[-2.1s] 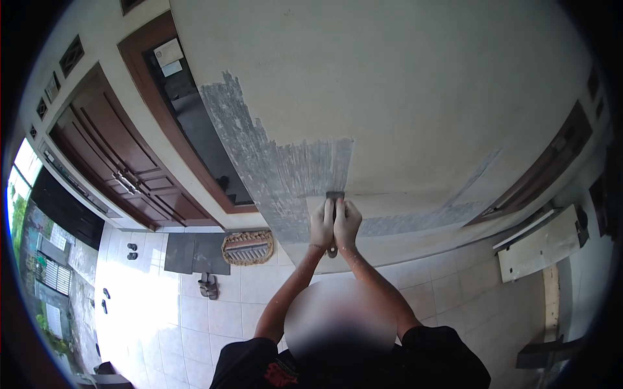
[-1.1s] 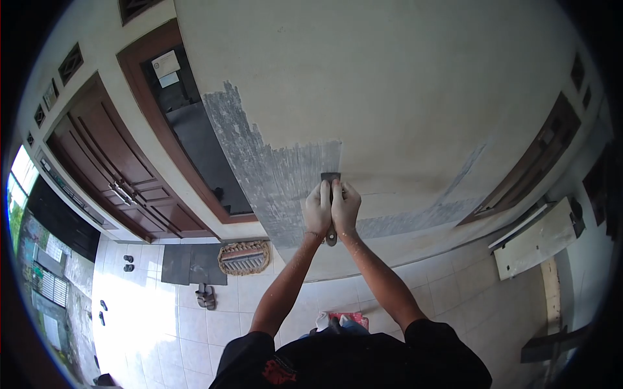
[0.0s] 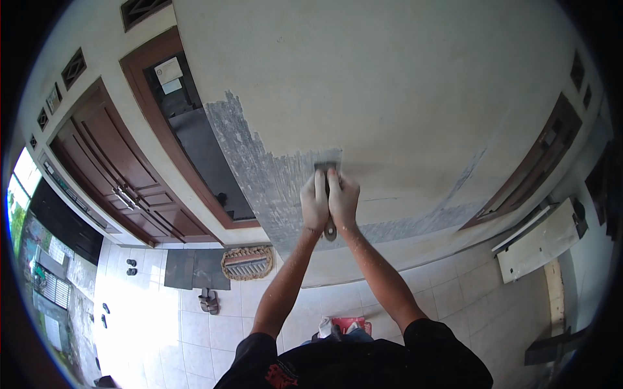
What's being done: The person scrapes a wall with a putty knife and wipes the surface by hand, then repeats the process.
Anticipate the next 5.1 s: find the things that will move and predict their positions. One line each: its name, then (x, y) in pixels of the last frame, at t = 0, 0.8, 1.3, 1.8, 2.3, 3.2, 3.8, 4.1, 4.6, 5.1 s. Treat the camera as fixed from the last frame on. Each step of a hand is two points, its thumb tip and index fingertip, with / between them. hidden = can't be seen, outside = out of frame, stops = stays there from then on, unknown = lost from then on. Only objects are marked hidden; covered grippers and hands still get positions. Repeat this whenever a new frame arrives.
metal putty knife: (327, 194) (351, 284) (393, 318) (426, 342) (421, 333) (258, 219) (256, 215) (257, 215) (281, 285) (272, 363)
left hand: (322, 174)/(327, 184) (327, 270)/(322, 277) (283, 164)/(249, 154) (271, 137)/(227, 134) (306, 308)/(300, 304) (261, 233)/(251, 216) (259, 231)/(252, 214) (259, 232)/(254, 217) (283, 292)/(274, 285) (274, 359)/(276, 363)
right hand: (331, 170)/(332, 186) (354, 269)/(357, 275) (415, 352)/(415, 356) (430, 334)/(427, 334) (425, 323)/(420, 327) (255, 197)/(260, 209) (255, 194)/(256, 205) (256, 194)/(257, 205) (290, 271)/(294, 270) (207, 137)/(186, 92)

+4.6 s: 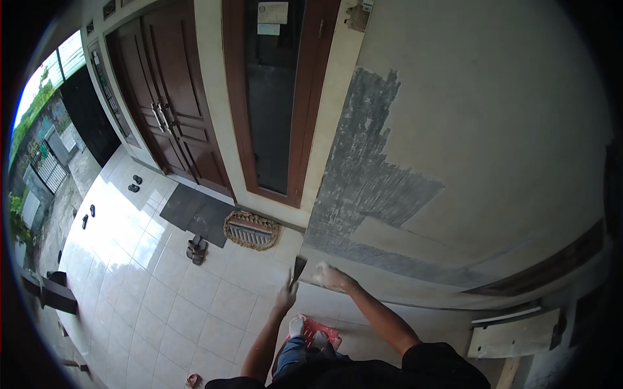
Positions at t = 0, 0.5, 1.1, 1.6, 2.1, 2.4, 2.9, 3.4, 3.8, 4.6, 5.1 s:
metal putty knife: (295, 278) (242, 344) (243, 367) (254, 334) (251, 342) (249, 347) (246, 338) (246, 350) (243, 348) (246, 351) (251, 343)
left hand: (295, 286)/(288, 275) (246, 341)/(246, 346) (249, 357)/(247, 362) (257, 335)/(258, 340) (258, 341)/(258, 347) (258, 336)/(258, 342) (254, 333)/(253, 340) (253, 341)/(253, 347) (251, 337)/(251, 344) (258, 336)/(258, 342) (259, 328)/(259, 334)
right hand: (315, 270)/(317, 270) (376, 112)/(404, 49) (370, 157)/(358, 118) (335, 234)/(319, 219) (405, 198)/(414, 173) (365, 298)/(369, 281) (426, 225)/(461, 176) (355, 257)/(336, 241) (365, 220)/(350, 199) (369, 157)/(379, 107) (338, 314)/(336, 307)

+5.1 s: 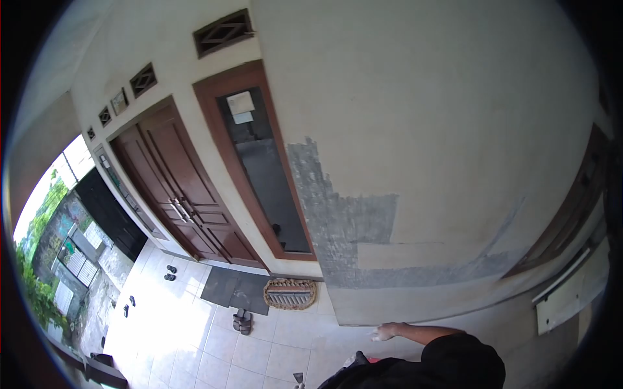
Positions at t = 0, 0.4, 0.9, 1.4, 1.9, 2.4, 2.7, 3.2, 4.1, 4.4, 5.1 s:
metal putty knife: (300, 382) (303, 388) (338, 341) (362, 349) (386, 326) (398, 319) (391, 308) (390, 270) (387, 262) stops
left hand: (305, 367)/(306, 373) (307, 383)/(305, 388) (338, 345)/(337, 346) (360, 354)/(362, 354) (382, 338)/(379, 331) (362, 334)/(363, 331) (377, 316)/(379, 313) (385, 266)/(386, 259) (384, 259)/(387, 258) stops
right hand: (372, 337)/(370, 332) (436, 373)/(437, 377) (422, 368)/(422, 371) (412, 333)/(412, 328) (383, 324)/(377, 328) (398, 314)/(393, 320) (391, 299)/(392, 305) (392, 261)/(390, 267) (391, 250)/(390, 260) stops

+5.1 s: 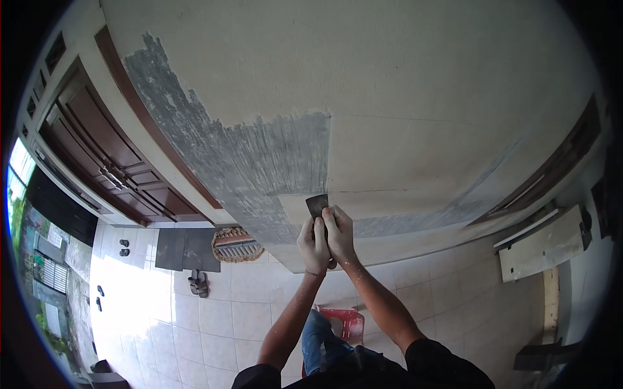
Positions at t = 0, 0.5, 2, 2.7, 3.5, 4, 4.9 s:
metal putty knife: (322, 226) (324, 213) (334, 231) (336, 224) (335, 201) (336, 193) (342, 166)
left hand: (317, 215)/(322, 221) (319, 205)/(323, 212) (331, 221)/(337, 224) (334, 219)/(336, 207) (332, 203)/(335, 192) (333, 189)/(335, 178) (339, 166)/(344, 156)
right hand: (326, 206)/(326, 220) (328, 193)/(327, 209) (340, 212)/(337, 224) (342, 203)/(337, 214) (344, 180)/(341, 197) (343, 167)/(340, 185) (351, 139)/(346, 158)

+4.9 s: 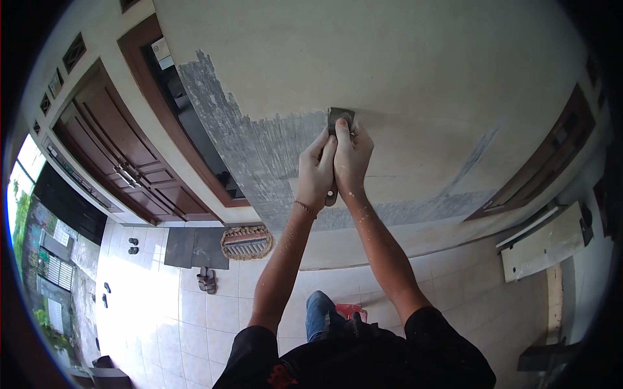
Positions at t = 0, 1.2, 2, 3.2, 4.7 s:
metal putty knife: (336, 149) (336, 157) (337, 168) (336, 174) (408, 353)
left hand: (334, 148)/(338, 142) (335, 149)/(336, 140) (336, 153)/(339, 145) (334, 159)/(334, 152) (303, 216)/(286, 204)
right hand: (342, 129)/(339, 143) (343, 131)/(338, 145) (342, 136)/(338, 147) (338, 141)/(334, 151) (411, 346)/(409, 348)

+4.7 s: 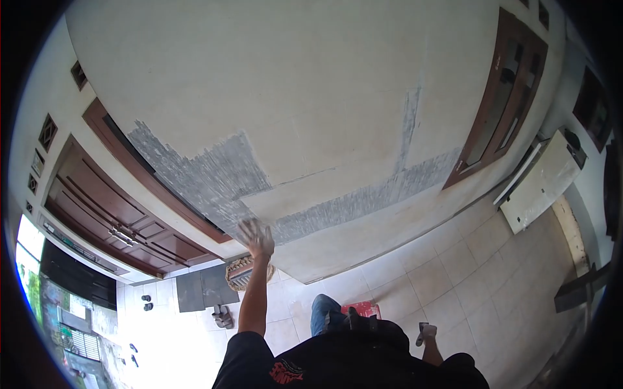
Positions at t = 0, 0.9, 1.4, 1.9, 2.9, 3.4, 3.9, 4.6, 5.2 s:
metal putty knife: (422, 334) (356, 282) (295, 287) (286, 299) (280, 316) (282, 293) (278, 313) (282, 266) (297, 229)
left hand: (269, 228)/(252, 222) (354, 295)/(353, 285) (306, 288)/(309, 287) (295, 300)/(298, 298) (287, 315)/(290, 313) (291, 293)/(293, 292) (286, 311)/(289, 311) (289, 264)/(289, 267) (293, 228)/(303, 233)
right hand: (422, 325)/(421, 328) (360, 274)/(358, 272) (505, 211)/(494, 198) (396, 299)/(398, 295) (314, 161)/(319, 105) (317, 163)/(318, 110) (295, 134)/(329, 132) (293, 143)/(315, 150) (290, 214)/(289, 223)

